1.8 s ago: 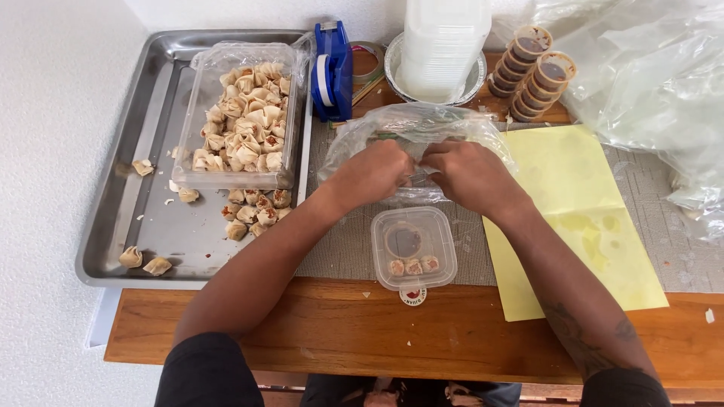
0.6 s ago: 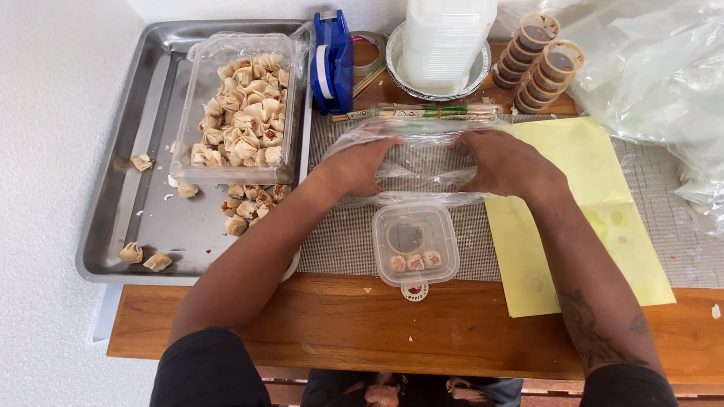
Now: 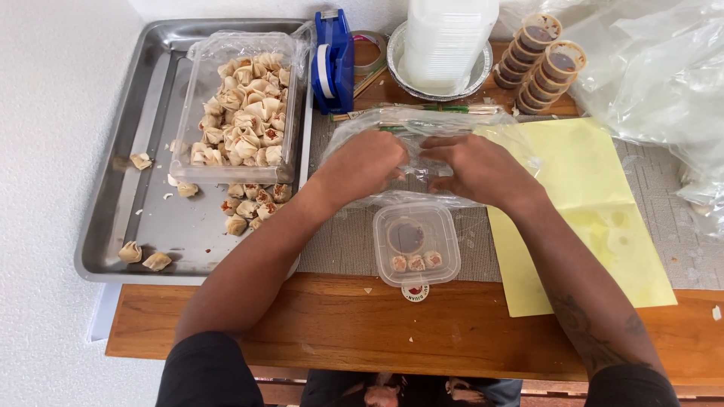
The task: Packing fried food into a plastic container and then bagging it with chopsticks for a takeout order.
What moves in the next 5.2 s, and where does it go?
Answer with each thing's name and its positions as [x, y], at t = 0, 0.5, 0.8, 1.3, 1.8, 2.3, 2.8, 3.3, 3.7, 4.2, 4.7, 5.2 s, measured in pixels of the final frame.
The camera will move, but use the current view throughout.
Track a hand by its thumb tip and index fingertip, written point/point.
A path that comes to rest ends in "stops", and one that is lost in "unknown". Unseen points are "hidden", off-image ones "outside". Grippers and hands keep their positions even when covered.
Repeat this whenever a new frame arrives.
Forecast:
clear plastic carry bag: [421, 156] [421, 157] [419, 159] [420, 155] [422, 159] [422, 160] [439, 149] [434, 155] stops
round logo sticker: [415, 291] [415, 291] [415, 291] [415, 291] [415, 291] [415, 291] [415, 291] [412, 299] [413, 296] [406, 309] [420, 217] [416, 233]
left hand: [403, 179]/[389, 171] [395, 166]/[411, 155] [390, 181]/[403, 147] [400, 198]/[403, 166] [375, 190]/[391, 149] [381, 187]/[393, 147] [395, 184]/[395, 163] [400, 222]/[400, 217] [402, 240]/[404, 231] [399, 232]/[411, 225] [414, 233]/[413, 219] [405, 230]/[408, 230]
right hand: [431, 188]/[423, 159] [439, 153]/[432, 144] [446, 165]/[442, 143] [440, 189]/[426, 146] [470, 191]/[447, 143] [476, 191]/[451, 142] [429, 247]/[419, 249] [437, 316]/[424, 311] [416, 324]/[415, 304] [432, 326]/[413, 312] [449, 228]/[436, 204] [428, 235]/[431, 221]

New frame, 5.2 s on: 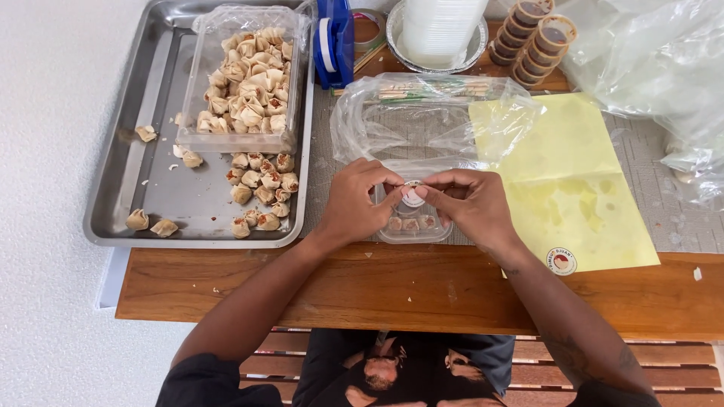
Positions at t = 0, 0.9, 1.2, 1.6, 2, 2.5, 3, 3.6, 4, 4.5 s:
small lidded container of dumplings and sauce: [415, 211] [415, 211] [415, 211] [415, 211] [415, 211] [410, 207] [420, 193] [417, 196] [412, 192] [417, 186]
left hand: [403, 188]/[406, 188] [397, 189]/[406, 184] [404, 198]/[410, 188] [404, 199]/[408, 189] [401, 200]/[410, 190] [397, 197]/[398, 194] [416, 203]/[391, 140] [418, 192]/[396, 165] [404, 182]/[385, 163] [411, 194]/[388, 152]
right hand: [424, 193]/[427, 181] [418, 200]/[420, 195] [422, 202]/[422, 195] [421, 203]/[421, 197] [421, 208]/[448, 181] [420, 207]/[428, 196] [422, 191]/[429, 182] [422, 180]/[420, 194] [408, 193]/[409, 184] [422, 179]/[415, 174]

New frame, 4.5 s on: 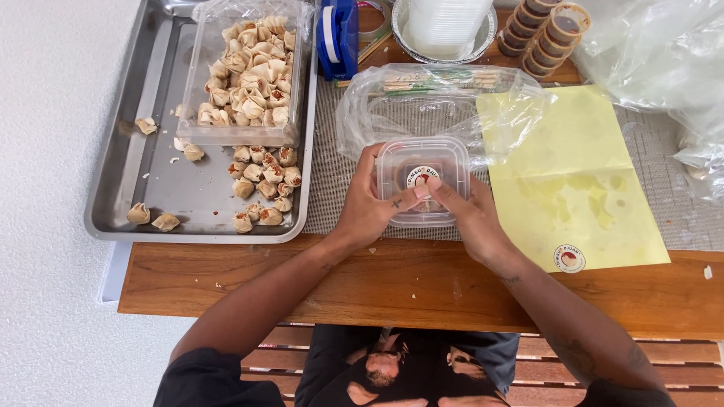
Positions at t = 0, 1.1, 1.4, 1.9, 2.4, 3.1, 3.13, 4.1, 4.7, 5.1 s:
left hand: [418, 189]/[394, 145] [414, 176]/[396, 153] [426, 190]/[401, 145] [405, 175]/[391, 145] [409, 177]/[395, 150] [425, 197]/[400, 154] [425, 197]/[400, 155] [413, 179]/[395, 157] [416, 202]/[400, 162] [417, 188]/[399, 164]

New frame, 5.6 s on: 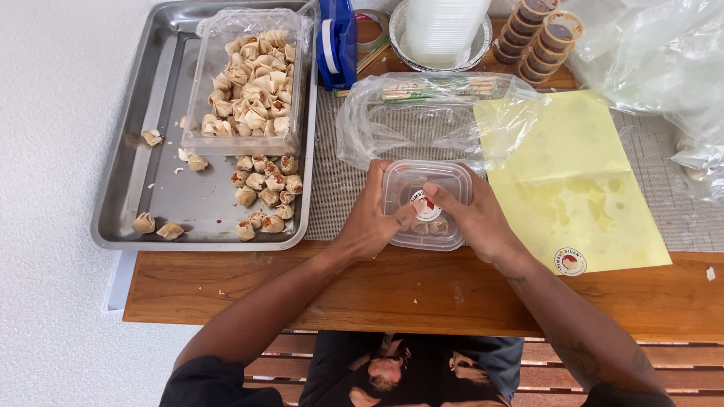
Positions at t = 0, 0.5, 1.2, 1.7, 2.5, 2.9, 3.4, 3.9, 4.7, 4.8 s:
clear plastic carry bag: [434, 121] [434, 121] [437, 131] [431, 124] [436, 165] [428, 172] stops
small lidded container of dumplings and sauce: [427, 205] [420, 195] [422, 114] [420, 125] [422, 172] stops
round logo sticker: [425, 205] [419, 194] [422, 106] [421, 115] [422, 164] stops
pair of chopsticks in green-printed wrapper: hidden hidden hidden hidden hidden hidden [412, 98] [414, 91] [420, 68] [421, 69]
left hand: [417, 210]/[402, 172] [413, 189]/[398, 167] [391, 174]/[409, 135] [393, 172]/[399, 171] [409, 231]/[410, 208] [391, 110]/[395, 109] [372, 107]/[366, 100] [379, 80]/[373, 87] [359, 49]/[352, 48] [358, 48]/[351, 50]
right hand: [427, 185]/[428, 174] [430, 193]/[421, 170] [446, 98]/[442, 92] [444, 104]/[445, 95] [449, 154]/[447, 135] [450, 128]/[431, 126] [455, 101]/[452, 89] [452, 93]/[457, 89] [486, 81]/[483, 64] [488, 80]/[483, 63]

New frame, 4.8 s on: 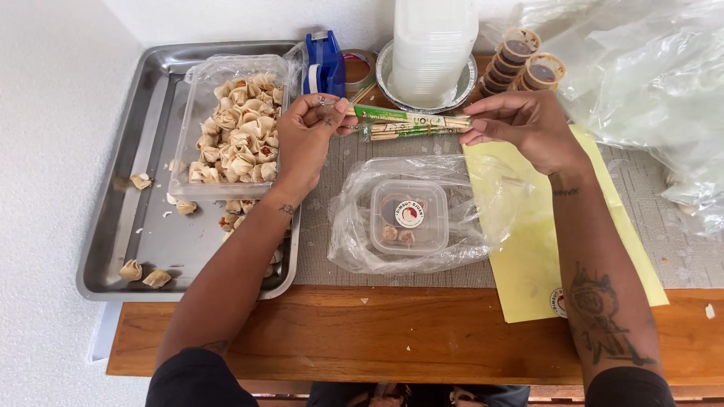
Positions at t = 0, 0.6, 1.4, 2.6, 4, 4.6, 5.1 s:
clear plastic carry bag: [419, 215] [419, 215] [419, 215] [412, 215] [406, 202] [399, 199] [403, 205]
pair of chopsticks in green-printed wrapper: [407, 118] [416, 113] [423, 117] [432, 149] [404, 175] [401, 185] [412, 185]
left hand: [344, 100]/[337, 100] [341, 104]/[347, 90] [363, 119]/[360, 106] [369, 183]/[377, 165] [351, 182]/[360, 149] [348, 165]/[358, 143] [410, 215]/[422, 201]
right hand: [474, 128]/[469, 111] [482, 128]/[480, 113] [488, 131]/[490, 105] [444, 178]/[456, 181] [378, 257]/[382, 176] [380, 261]/[373, 180] [444, 165]/[462, 140]

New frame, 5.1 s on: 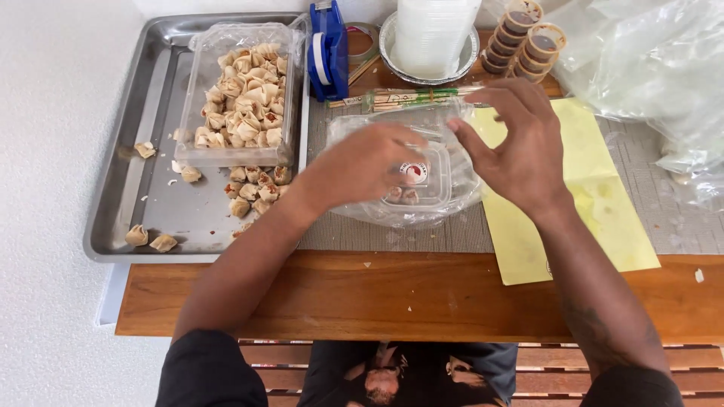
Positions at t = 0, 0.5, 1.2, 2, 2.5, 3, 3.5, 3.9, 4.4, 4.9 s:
clear plastic carry bag: [407, 167] [415, 167] [412, 157] [407, 144] [402, 151] [402, 140] [421, 122] [429, 123] [430, 98] [424, 106]
small lidded container of dumplings and sauce: [414, 177] [417, 177] [417, 177] [419, 175] [415, 168] [425, 168] [425, 168] [421, 160] [430, 156] [424, 151]
round logo sticker: [414, 172] [420, 173] [421, 171] [421, 167] [423, 166] [428, 165] [428, 165] [424, 156] [432, 152] [427, 147]
pair of chopsticks in green-printed wrapper: [416, 150] [429, 148] [429, 148] [429, 148] hidden hidden hidden hidden [426, 110] [421, 103]
left hand: [414, 176]/[426, 163] [415, 209]/[431, 176] [421, 171]/[389, 169] [403, 180]/[419, 180] [419, 191]/[392, 190] [348, 130]/[352, 151] [417, 212]/[364, 131] [428, 135]/[404, 90] [433, 104]/outside [404, 34]/[302, 1]
right hand: [448, 125]/[467, 99] [502, 142]/[488, 148] [506, 103]/[500, 87] [477, 214]/[514, 64] [434, 124]/[436, 113] [448, 98]/[441, 99] [505, 82]/[486, 90] [468, 84]/[453, 83] [481, 52]/[483, 27] [473, 44]/[473, 43]

